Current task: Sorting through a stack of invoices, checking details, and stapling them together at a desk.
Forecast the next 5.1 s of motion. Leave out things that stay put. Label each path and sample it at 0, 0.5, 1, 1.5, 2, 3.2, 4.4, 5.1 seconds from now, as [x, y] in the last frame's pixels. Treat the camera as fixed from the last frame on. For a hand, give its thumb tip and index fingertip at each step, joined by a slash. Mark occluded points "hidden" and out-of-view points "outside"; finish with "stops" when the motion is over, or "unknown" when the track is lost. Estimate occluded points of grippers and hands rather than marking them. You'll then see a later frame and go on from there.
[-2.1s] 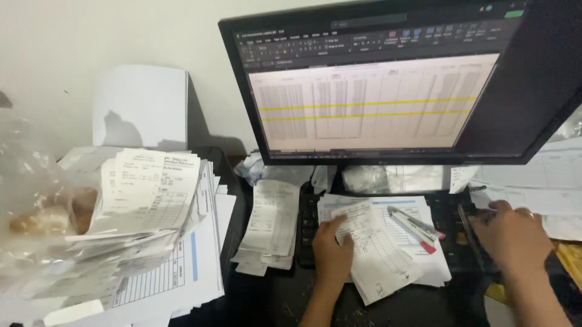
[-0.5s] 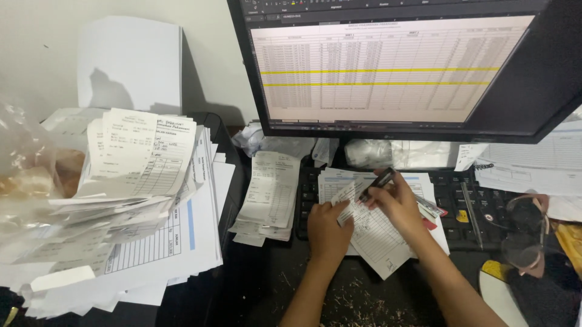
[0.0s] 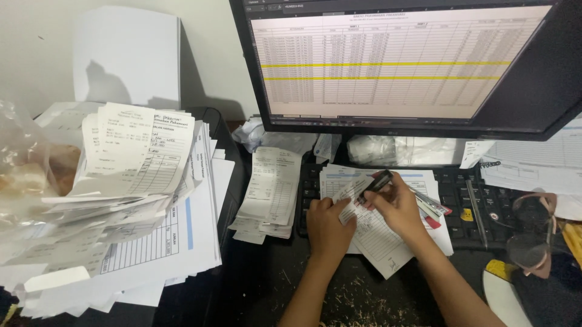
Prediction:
correction tape dispenser: [376, 184] [376, 185] [376, 183] [375, 183] [378, 182] [376, 181] [378, 179] [385, 176]
right hand: [368, 194]/[372, 178] [368, 195]/[374, 180] [368, 194]/[374, 179] [366, 194]/[372, 182] [368, 192]/[374, 178] [366, 194]/[373, 178] [369, 191]/[377, 175] [375, 185]/[386, 172]

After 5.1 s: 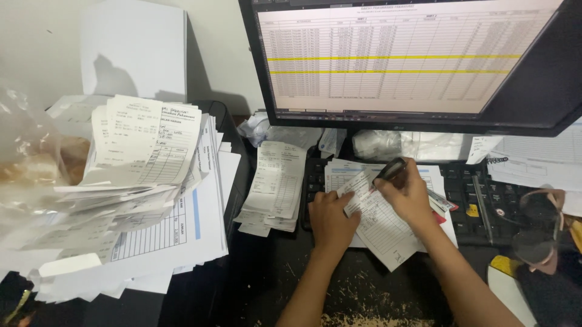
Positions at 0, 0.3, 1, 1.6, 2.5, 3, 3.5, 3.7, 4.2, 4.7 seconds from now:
correction tape dispenser: [389, 172] [445, 162] [461, 193] stops
clear ballpoint pen: [483, 208] [483, 208] [483, 208] [488, 189] [406, 192] stops
left hand: [358, 214]/[352, 194] [355, 210]/[355, 193] [356, 207]/[358, 186] [362, 207]/[363, 187] [360, 212]/[356, 190] stops
right hand: [379, 181]/[390, 168] [433, 166]/[451, 151] [475, 201]/[496, 195] [474, 208]/[474, 206] [377, 197]/[381, 194] stops

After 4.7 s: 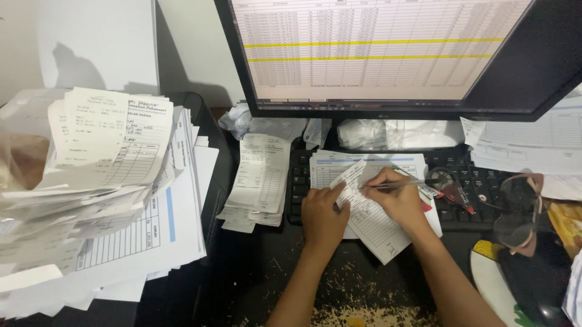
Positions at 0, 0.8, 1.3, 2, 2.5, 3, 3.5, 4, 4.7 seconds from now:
handwritten receipt slip: [371, 215] [371, 216] [371, 216] [371, 215] [374, 212] [355, 217] [352, 223] [347, 223] [342, 227]
clear ballpoint pen: [397, 184] [398, 184] [397, 185] [400, 184] [425, 163] [462, 185] [485, 191] [514, 197] [514, 197]
silver and red stapler: [423, 191] [423, 191] [423, 191] [423, 191] [423, 191] [423, 191] [441, 181] [452, 188] [470, 201]
blue-striped invoice form: [369, 169] [369, 169] [369, 169] [369, 169] [369, 169] [369, 169] [369, 169] [398, 204] [393, 170]
left hand: [348, 205]/[343, 184] [346, 205]/[343, 185] [347, 206]/[342, 185] [348, 205]/[342, 185] [343, 197]/[345, 180] [324, 185]/[306, 160] [323, 182]/[318, 172] [315, 184]/[313, 177] [318, 184]/[306, 179]
right hand: [366, 191]/[372, 189] [366, 191]/[373, 189] [366, 189]/[373, 189] [368, 186]/[375, 186] [394, 186]/[397, 172] [473, 204]/[476, 189] [432, 186]/[442, 176] [408, 180]/[414, 149] [441, 152]/[451, 155]

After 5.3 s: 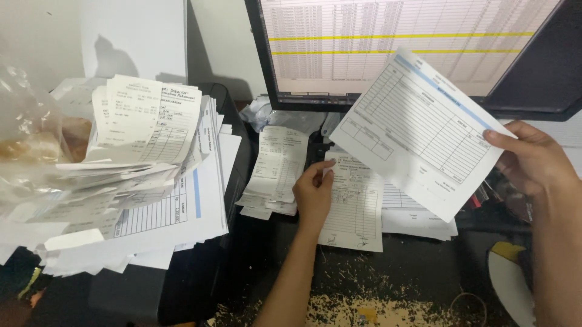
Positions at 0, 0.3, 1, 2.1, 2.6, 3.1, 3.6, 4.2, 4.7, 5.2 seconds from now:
handwritten receipt slip: [353, 204] [353, 204] [362, 250] [363, 254] [358, 264] hidden hidden hidden hidden hidden
blue-striped invoice form: [422, 134] [419, 189] [395, 204] [394, 211] [394, 215] [393, 206] [397, 202] [436, 223] [431, 229] [431, 222]
left hand: [332, 172]/[331, 163] [328, 167]/[331, 161] [340, 181]/[330, 168] [339, 182]/[336, 180] [335, 186]/[331, 184] [335, 175]/[333, 171] [335, 171]/[335, 175] [365, 175]/[364, 173] [359, 177]/[359, 177] [359, 175]/[359, 176]
right hand: [489, 132]/[491, 136] [472, 162]/[477, 162] [442, 172]/[442, 165] [428, 179]/[435, 161] [425, 172]/[431, 155] [441, 172]/[443, 175] [487, 212]/[499, 210] [510, 287]/[529, 250] [509, 277]/[519, 242] [509, 284]/[518, 245]

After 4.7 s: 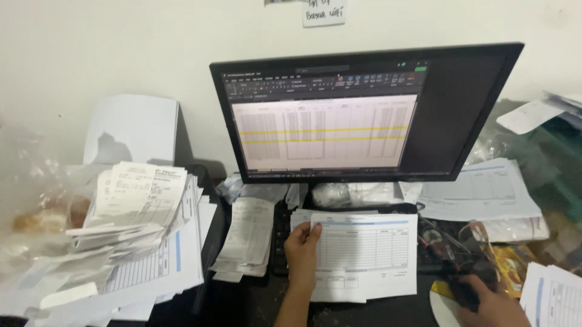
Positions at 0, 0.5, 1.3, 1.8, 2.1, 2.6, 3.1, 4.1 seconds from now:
blue-striped invoice form: [362, 256] [361, 254] [357, 250] [356, 250] [356, 251] [355, 248] [348, 249] [345, 252]
left hand: [318, 225]/[319, 225] [318, 224]/[319, 225] [314, 223]/[316, 225] [311, 224]/[313, 224] [312, 224]/[313, 224] [306, 225]/[306, 224] [299, 226]/[301, 226] [303, 226]/[298, 223]
right hand: [461, 309]/[462, 275] [463, 316]/[463, 278] [460, 308]/[457, 275] [461, 310]/[458, 278] [462, 310]/[456, 280] [464, 312]/[461, 278] [415, 263]/[424, 238] [310, 218]/[311, 216]

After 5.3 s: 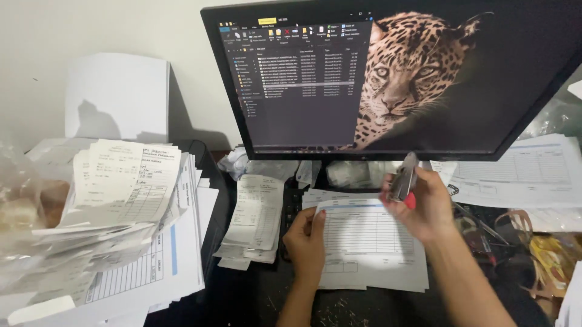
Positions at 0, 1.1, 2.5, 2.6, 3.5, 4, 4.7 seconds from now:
silver and red stapler: [404, 180] [451, 170] outside outside outside outside outside
blue-striped invoice form: [368, 243] [361, 226] outside outside outside outside [533, 220]
stack of blue-striped invoices: [573, 300] [573, 300] [573, 300] [573, 300] outside outside [542, 232]
left hand: [322, 213]/[322, 211] [322, 210]/[309, 204] outside outside outside [576, 281]/[478, 210] [478, 213]/[459, 190]
right hand: [419, 166]/[399, 172] [437, 152]/[433, 166] unknown

